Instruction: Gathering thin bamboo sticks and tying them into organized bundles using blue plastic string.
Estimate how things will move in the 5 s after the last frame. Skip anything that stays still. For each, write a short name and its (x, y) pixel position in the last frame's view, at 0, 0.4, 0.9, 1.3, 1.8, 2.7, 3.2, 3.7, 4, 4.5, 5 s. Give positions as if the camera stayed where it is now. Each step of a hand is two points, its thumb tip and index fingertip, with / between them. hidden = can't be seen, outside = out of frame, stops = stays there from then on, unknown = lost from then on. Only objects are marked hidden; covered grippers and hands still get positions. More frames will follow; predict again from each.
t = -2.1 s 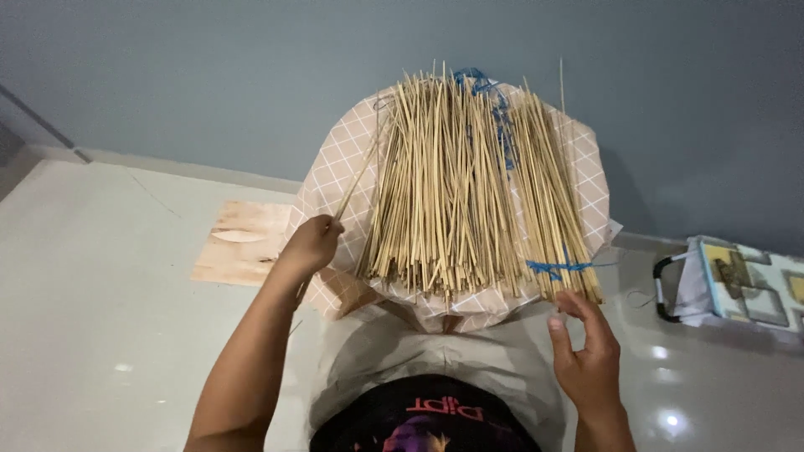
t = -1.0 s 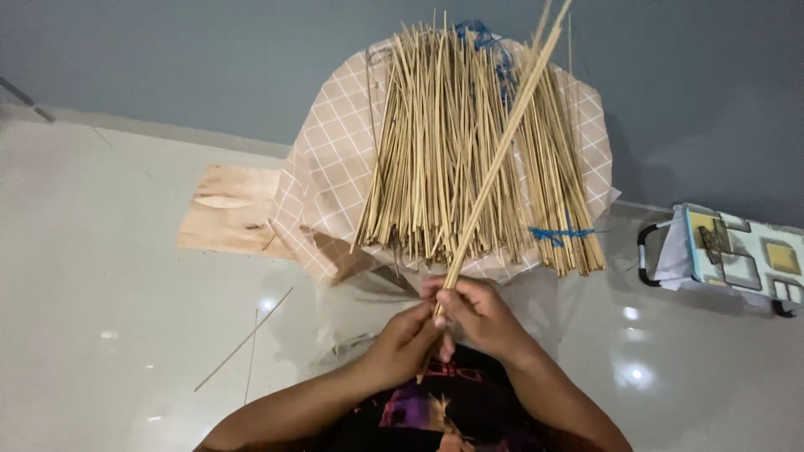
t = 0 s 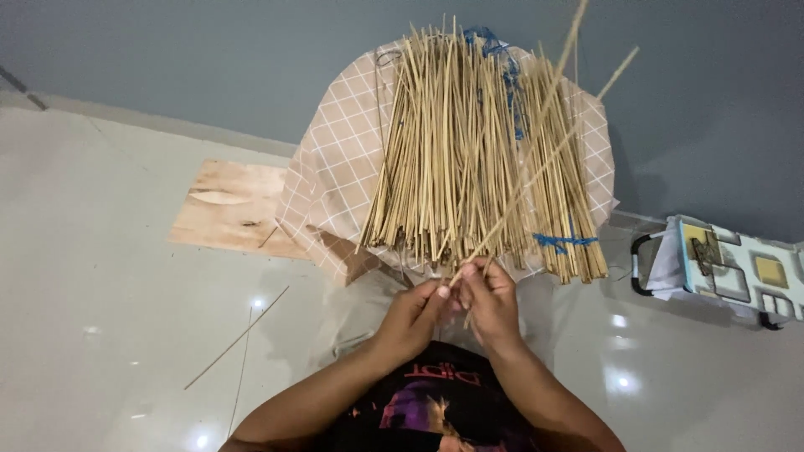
small bundle of thin bamboo sticks: (521, 188) (514, 171) (672, 154) (632, 117) (483, 147) (598, 124) (574, 129) (640, 224) (726, 191) (571, 95) (540, 105)
left hand: (445, 289)/(464, 292) (456, 304)/(465, 296) (380, 164)/(370, 177) (369, 149)/(369, 154) (435, 198)/(442, 196) (371, 183)/(368, 184) (325, 217)/(325, 213) (462, 278)/(472, 260) (361, 184)/(357, 184) (374, 190)/(370, 195) (343, 192)/(347, 193)
right hand: (469, 265)/(462, 264) (477, 268)/(464, 270) (629, 173)/(613, 189) (568, 187)/(549, 209) (440, 282)/(434, 304) (535, 194)/(516, 211) (526, 195)/(510, 209) (547, 220)/(515, 229) (699, 154)/(684, 145) (523, 193)/(512, 200) (523, 193)/(509, 198)

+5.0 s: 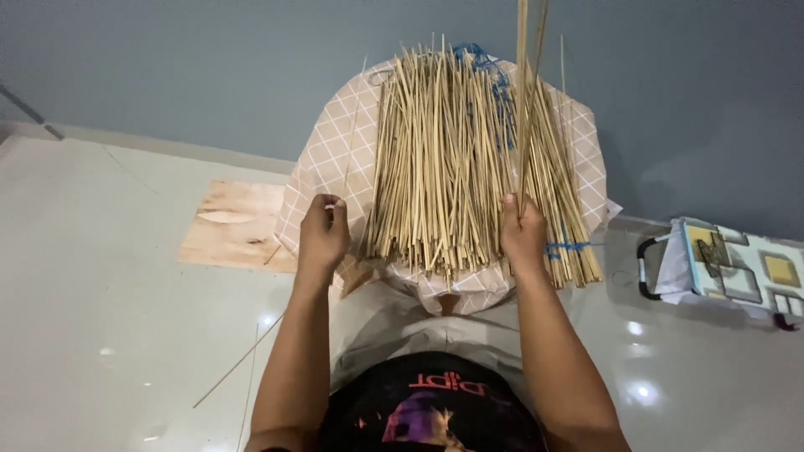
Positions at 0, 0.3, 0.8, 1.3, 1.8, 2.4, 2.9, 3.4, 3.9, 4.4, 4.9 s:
small bundle of thin bamboo sticks: (524, 113) (569, 140) (600, 169) (592, 95) (568, 116) (602, 166) (622, 131) (527, 122) (546, 99) (547, 95) (599, 128)
left hand: (338, 204)/(342, 205) (432, 255)/(435, 242) (450, 266)/(450, 251) (370, 207)/(359, 209) (350, 212)/(349, 215) (469, 273)/(476, 262) (358, 188)/(353, 191) (366, 189)/(359, 197) (354, 181)/(350, 182) (382, 226)/(383, 221) (444, 270)/(451, 229)
right hand: (512, 198)/(500, 204) (505, 202)/(488, 211) (507, 217)/(491, 235) (527, 187)/(516, 205) (529, 196)/(518, 210) (488, 232)/(484, 231) (531, 187)/(518, 199) (503, 201)/(495, 212) (506, 205)/(496, 214) (501, 206)/(491, 219) (481, 220)/(464, 232)

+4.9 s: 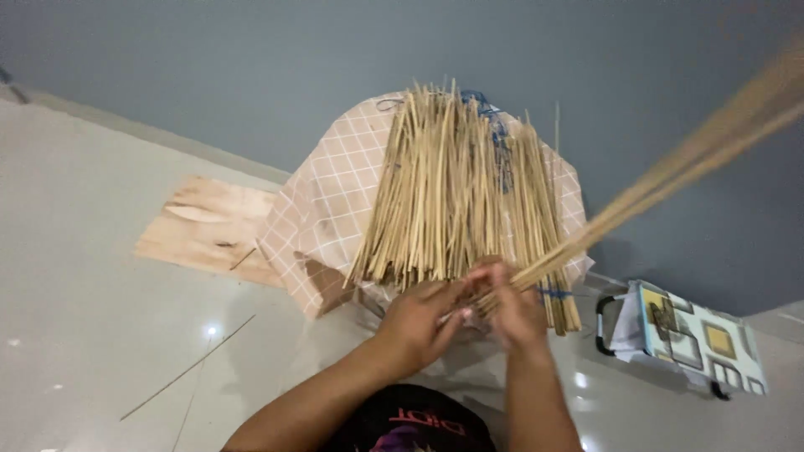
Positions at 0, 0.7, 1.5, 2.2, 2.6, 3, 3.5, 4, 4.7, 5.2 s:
small bundle of thin bamboo sticks: (628, 203) (541, 190) (581, 202) (602, 194) (607, 220) (653, 256) (536, 188) (292, 208) (294, 199) (264, 182)
left hand: (464, 313)/(475, 273) (367, 274)/(356, 271) (363, 265)/(359, 262) (344, 240)/(350, 235) (450, 311)/(453, 306) (447, 310)/(451, 296) (447, 307)/(443, 278) (356, 246)/(377, 273) (383, 259)/(381, 288) (373, 256)/(359, 285)
right hand: (497, 268)/(478, 277) (499, 261)/(491, 272) (511, 259)/(500, 262) (518, 258)/(506, 262) (483, 276)/(474, 265) (592, 254)/(576, 247) (489, 265)/(484, 269) (408, 325)/(404, 316) (403, 326)/(404, 326) (475, 278)/(477, 272)

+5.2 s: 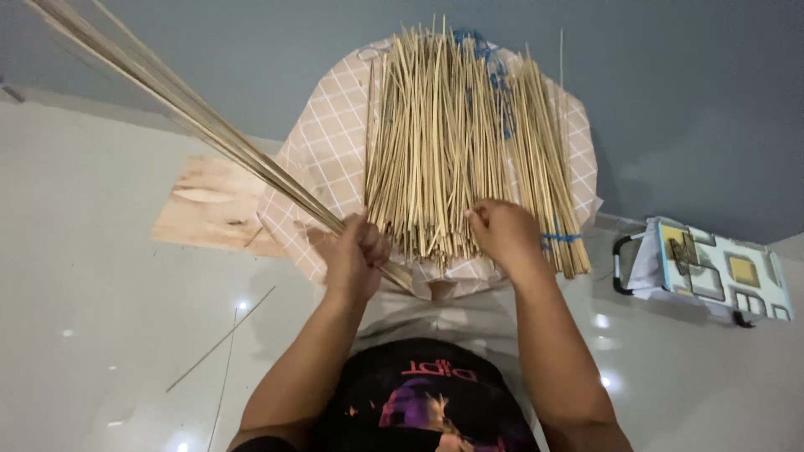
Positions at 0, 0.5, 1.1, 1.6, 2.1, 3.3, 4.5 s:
small bundle of thin bamboo sticks: (232, 144) (244, 135) (291, 134) (217, 69) (263, 58) (303, 111) (285, 105)
left hand: (361, 209)/(351, 240) (368, 208)/(355, 241) (378, 217)/(386, 246) (294, 112)/(309, 144) (326, 134)/(329, 163) (397, 197)/(410, 225) (319, 116)/(324, 154)
right hand: (473, 218)/(476, 212) (497, 217)/(492, 214) (413, 272)/(407, 265) (476, 199)/(476, 201) (475, 201)/(473, 201) (416, 240)/(418, 229) (467, 229)/(481, 193)

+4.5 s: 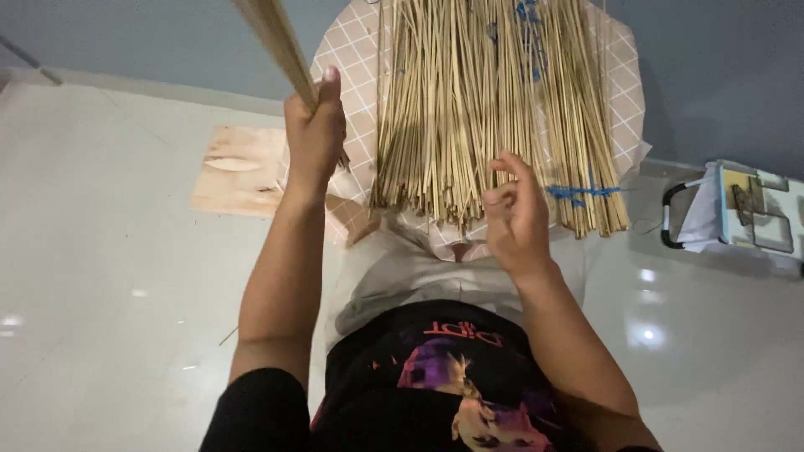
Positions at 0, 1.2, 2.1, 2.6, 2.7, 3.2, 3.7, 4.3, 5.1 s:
small bundle of thin bamboo sticks: (291, 63) (253, 189) (473, 88) (319, 222) (313, 222) (316, 226) (317, 236) (326, 249) (390, 233)
piece of blue plastic string: hidden hidden hidden hidden hidden (514, 14) (524, 13) (502, 26) (532, 173)
left hand: (328, 74)/(335, 116) (383, 181)/(403, 229) (455, 248)/(447, 245) (441, 195)/(422, 199) (423, 177)/(403, 185) (403, 174)/(387, 189) (408, 182)/(394, 194) (414, 193)/(404, 191) (493, 182)/(484, 207)
right hand: (489, 191)/(503, 151) (460, 222)/(457, 214) (494, 178)/(484, 206) (457, 193)/(462, 190) (478, 101)/(473, 94) (508, 41)/(505, 51) (533, 5)/(525, 6) (497, 38)/(505, 26) (546, 178)/(536, 156)

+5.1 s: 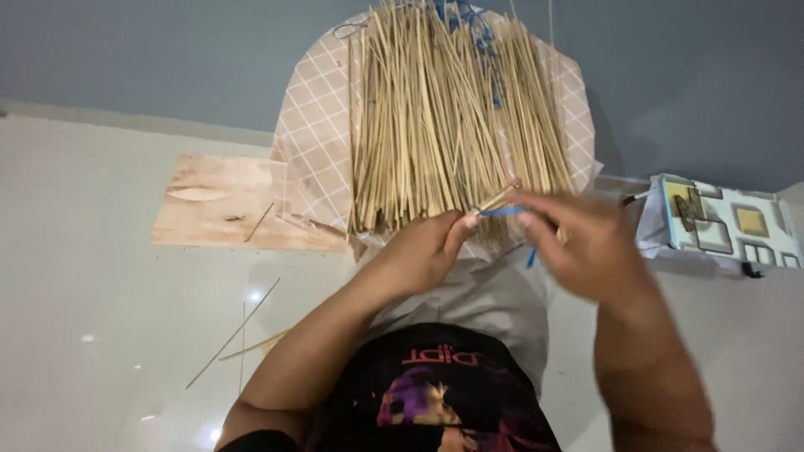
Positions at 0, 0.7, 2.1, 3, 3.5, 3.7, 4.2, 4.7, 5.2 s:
small bundle of thin bamboo sticks: (371, 276) (394, 264) (381, 318) (355, 308) (280, 251) (394, 149) (491, 178) stops
piece of blue plastic string: (507, 212) (484, 250) (489, 299) (456, 289) (480, 301) (509, 274) (490, 257) (483, 261) (483, 262)
left hand: (470, 222)/(463, 244) (479, 218)/(450, 275) (501, 338)/(478, 349) (450, 296)/(440, 314) (458, 311)/(461, 290) (477, 271)/(485, 256) (477, 255)/(485, 243) (475, 258)/(471, 241) (483, 256)/(488, 248)
right hand: (522, 217)/(510, 196) (508, 292)/(502, 287) (495, 319)/(489, 322) (467, 299)/(468, 304) (471, 311)/(472, 319) (498, 276)/(487, 279) (488, 252)/(486, 260) (499, 247)/(505, 255) (495, 260)/(500, 245)

